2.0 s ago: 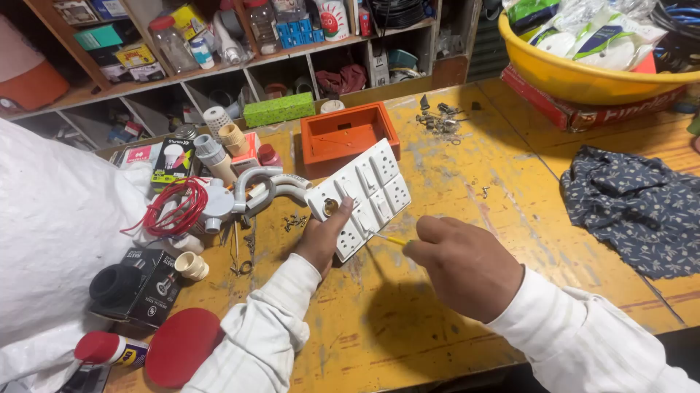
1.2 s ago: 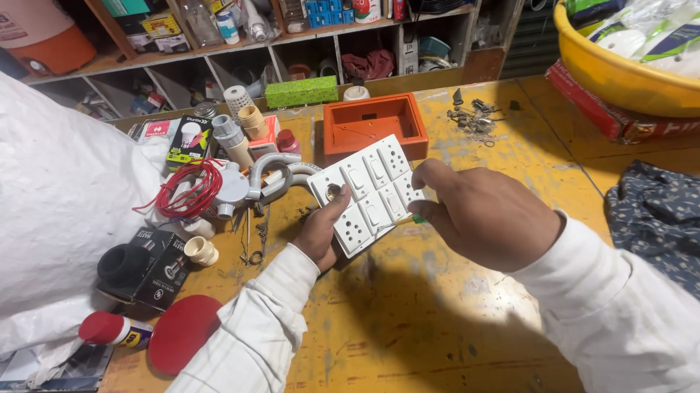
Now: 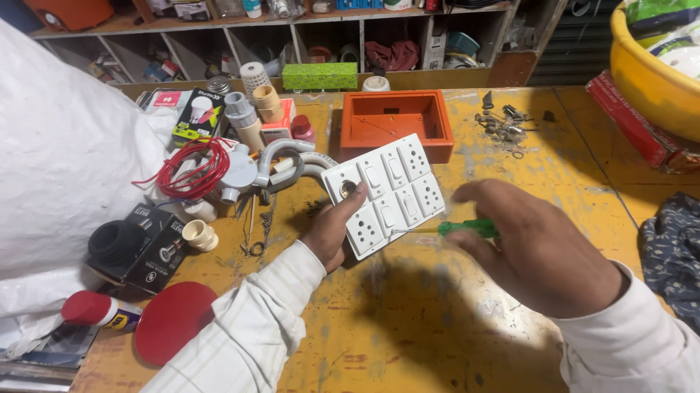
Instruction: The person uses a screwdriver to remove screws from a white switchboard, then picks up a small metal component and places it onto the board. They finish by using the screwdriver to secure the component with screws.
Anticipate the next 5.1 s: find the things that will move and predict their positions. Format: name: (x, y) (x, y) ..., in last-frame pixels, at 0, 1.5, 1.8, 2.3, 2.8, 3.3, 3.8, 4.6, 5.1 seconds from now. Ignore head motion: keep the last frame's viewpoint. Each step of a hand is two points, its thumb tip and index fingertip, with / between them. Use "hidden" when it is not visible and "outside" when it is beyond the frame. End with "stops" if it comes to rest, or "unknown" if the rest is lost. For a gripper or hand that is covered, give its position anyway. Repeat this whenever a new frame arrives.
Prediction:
green-handled screwdriver: (446, 229) (442, 227) (443, 225) (444, 224) (442, 229) (448, 229) (441, 230) (505, 189) (480, 228)
left hand: (361, 187)/(384, 184) (362, 187)/(384, 186) (363, 188)/(384, 186) (361, 186)/(382, 185) (361, 186)/(383, 187) (364, 188)/(383, 188) (363, 189)/(382, 188) (367, 190)/(382, 193) (379, 199)/(388, 193)
right hand: (453, 242)/(461, 205) (455, 227)/(465, 204) (457, 221)/(465, 201) (453, 229)/(473, 197) (455, 232)/(469, 218) (466, 222)/(469, 198) (456, 233)/(462, 206) (518, 182)/(528, 179) (436, 208)/(437, 202)

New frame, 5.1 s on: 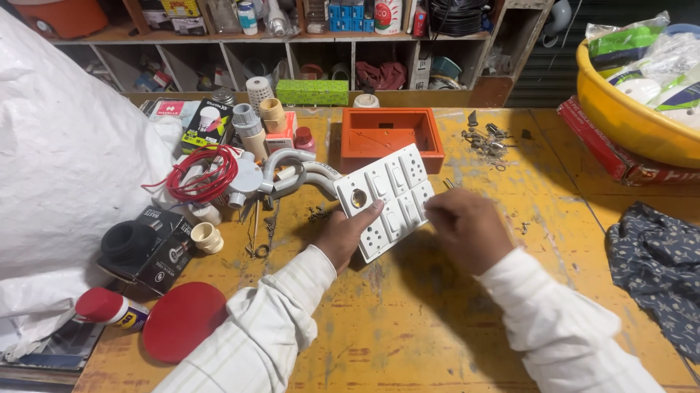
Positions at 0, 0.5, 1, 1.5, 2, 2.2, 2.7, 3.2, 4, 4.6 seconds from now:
white switchboard: (387, 201) (383, 199) (381, 201) (384, 200) (382, 200) (381, 201) (391, 198) (422, 222) (464, 255) (476, 230)
thin metal wire piece: hidden hidden hidden (398, 233) (393, 233) (414, 220) (459, 194) (476, 184) hidden hidden
left hand: (378, 205)/(386, 201) (378, 206)/(387, 202) (377, 205)/(387, 200) (374, 202)/(383, 201) (374, 202)/(383, 202) (373, 203)/(382, 200) (382, 224)/(385, 217) (399, 234)/(408, 222) outside outside
right hand: (432, 212)/(432, 207) (395, 220)/(395, 210) (404, 208)/(407, 209) (405, 236)/(409, 231) (398, 238)/(402, 232) (415, 219)/(416, 221) (483, 182)/(480, 187) (481, 178)/(481, 189) (495, 215)/(491, 233) (538, 192)/(537, 196)

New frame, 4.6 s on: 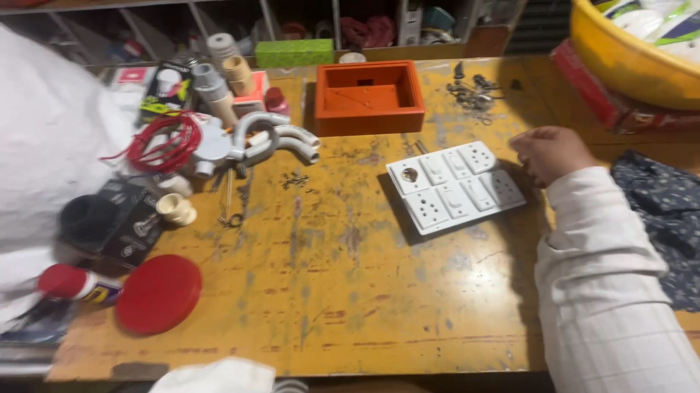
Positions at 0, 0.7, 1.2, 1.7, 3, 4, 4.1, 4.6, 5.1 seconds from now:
thin metal wire piece: hidden (390, 171) (381, 172) (375, 165) (378, 170) (379, 164) stops
left hand: outside/(428, 376) (364, 197)/(363, 195) (368, 176)/(368, 175) (362, 165)/(364, 155) (369, 171)/(367, 159) (374, 170)/(370, 160) stops
right hand: (514, 143)/(514, 147) (394, 166)/(396, 172) (387, 174)/(384, 170) (384, 169)/(382, 164) (381, 172)/(384, 165) (385, 166)/(385, 170) (386, 166)/(385, 173) (384, 167)/(383, 171) (387, 161)/(382, 177)

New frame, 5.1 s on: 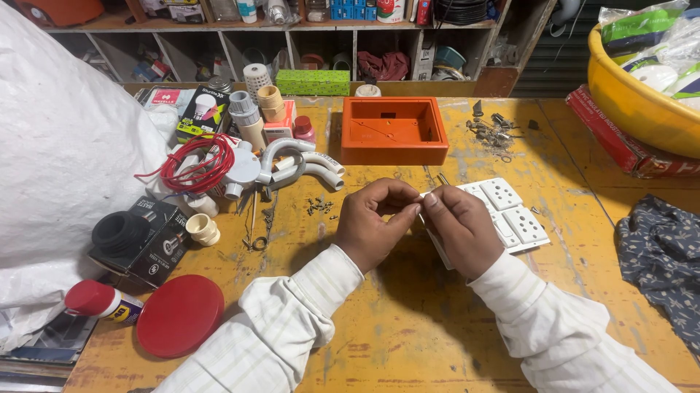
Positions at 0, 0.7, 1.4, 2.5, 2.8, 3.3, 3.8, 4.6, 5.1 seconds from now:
thin metal wire piece: (422, 202) (422, 201) (422, 201) (410, 209) (409, 210) (413, 208) (433, 202) (434, 199) (427, 207)
left hand: (417, 208)/(415, 198) (417, 209)/(417, 198) (417, 207)/(414, 193) (405, 206)/(402, 189) (404, 206)/(400, 194) (408, 205)/(399, 184) (336, 191)/(342, 177) (378, 243)/(380, 239) (387, 227)/(376, 220)
right hand: (429, 199)/(421, 214) (432, 196)/(428, 215) (430, 195)/(426, 212) (416, 218)/(416, 207) (414, 218)/(416, 208) (422, 215)/(420, 210) (451, 202)/(445, 193) (445, 196)/(437, 184) (436, 213)/(431, 183)

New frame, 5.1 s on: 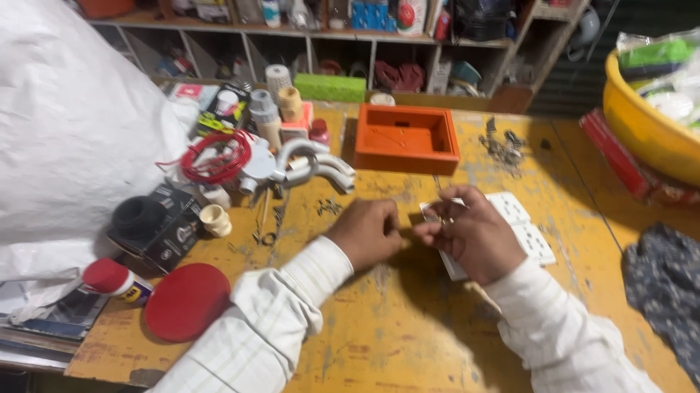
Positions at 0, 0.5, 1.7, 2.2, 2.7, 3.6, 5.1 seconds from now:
left hand: (399, 237)/(388, 229) (410, 221)/(407, 216) (408, 212)/(414, 205) (407, 212)/(415, 206) (410, 214)/(416, 206) (417, 219)/(416, 209) (424, 218)/(418, 206)
right hand: (448, 228)/(446, 197) (448, 212)/(443, 205) (450, 208)/(438, 205) (460, 203)/(456, 199) (440, 223)/(437, 214) stops

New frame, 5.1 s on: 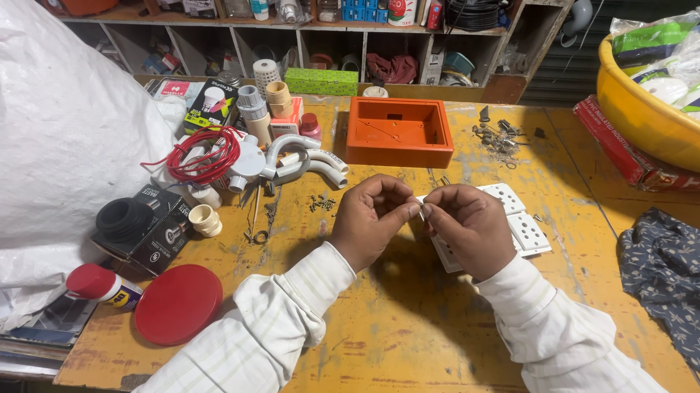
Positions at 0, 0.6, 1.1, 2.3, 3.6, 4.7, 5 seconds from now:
white switchboard: (486, 226) (486, 226) (486, 226) (486, 226) (402, 178) (407, 189) (406, 188)
green-handled screwdriver: hidden hidden (449, 181) (449, 181) (463, 220) (445, 192) (437, 197)
left hand: (414, 208)/(408, 196) (416, 214)/(415, 202) (418, 218)/(416, 204) (357, 201)/(354, 192) (361, 172)/(360, 156) (382, 189)/(369, 169) (382, 188)/(366, 166)
right hand: (430, 211)/(426, 207) (431, 204)/(428, 214) (431, 199)/(428, 222) (567, 143)/(560, 173) (467, 233)/(480, 220) (463, 201)/(464, 194) (451, 207)/(458, 199)

